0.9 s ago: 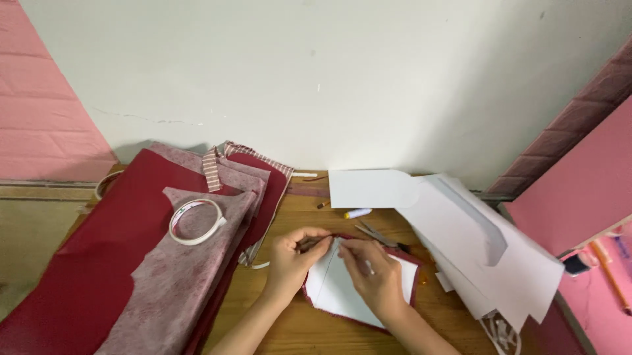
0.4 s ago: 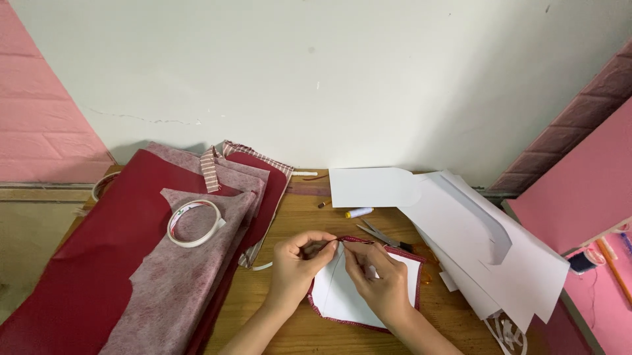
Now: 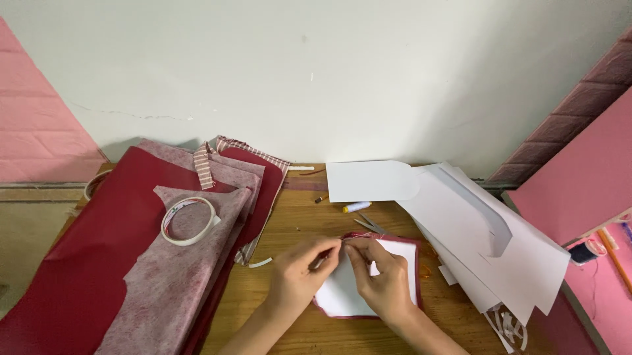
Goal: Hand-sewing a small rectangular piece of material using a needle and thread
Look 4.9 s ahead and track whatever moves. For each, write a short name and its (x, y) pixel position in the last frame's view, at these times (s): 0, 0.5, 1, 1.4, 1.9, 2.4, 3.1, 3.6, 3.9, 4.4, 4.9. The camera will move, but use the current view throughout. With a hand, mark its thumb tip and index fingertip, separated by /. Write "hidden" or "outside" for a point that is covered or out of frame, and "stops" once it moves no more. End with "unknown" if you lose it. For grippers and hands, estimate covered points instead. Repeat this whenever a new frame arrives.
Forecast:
white rectangular piece with maroon edging: (363, 278) (368, 274) (360, 262) (317, 226) (343, 302) (343, 297) (345, 298) (349, 302) (351, 304) (352, 306) (355, 309)
sewing needle with thread: (345, 244) (337, 242) (341, 235) (371, 229) (371, 212) (372, 199) (430, 205) (336, 236) (337, 237) (336, 240) (338, 244)
left hand: (336, 248)/(338, 244) (332, 242)/(332, 240) (322, 234)/(324, 229) (269, 204)/(265, 200) (323, 237)/(321, 227) (319, 239)/(321, 236) (317, 235)/(320, 230) (324, 239)/(326, 234) (326, 242)/(328, 236) (328, 246)/(329, 240) (330, 250)/(332, 244)
right hand: (351, 251)/(347, 248) (341, 248)/(340, 245) (345, 242)/(343, 237) (394, 218)/(374, 212) (364, 226)/(351, 227) (390, 197)/(385, 197) (450, 184)/(445, 180) (342, 234)/(340, 232) (343, 236)/(341, 236) (340, 240)/(338, 240) (340, 241)/(339, 242)

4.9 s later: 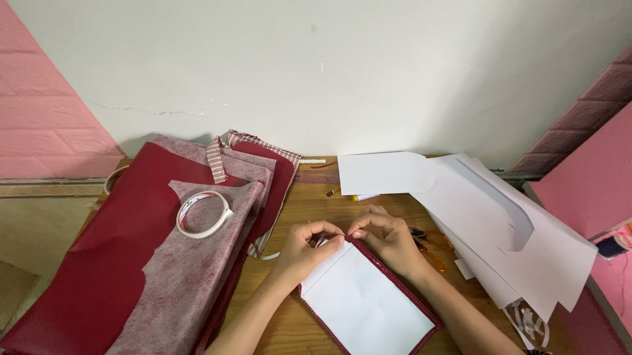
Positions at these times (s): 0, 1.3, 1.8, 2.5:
white rectangular piece with maroon edging: (366, 301) (373, 305) (363, 296) (339, 249)
sewing needle with thread: (350, 236) (349, 236) (338, 232) (525, 183)
left hand: (341, 242)/(343, 236) (345, 239)/(345, 237) (339, 233)/(337, 232) (295, 215)/(297, 217)
right hand: (351, 234)/(350, 234) (349, 235)/(349, 236) (344, 236)/(342, 231) (553, 184)/(545, 183)

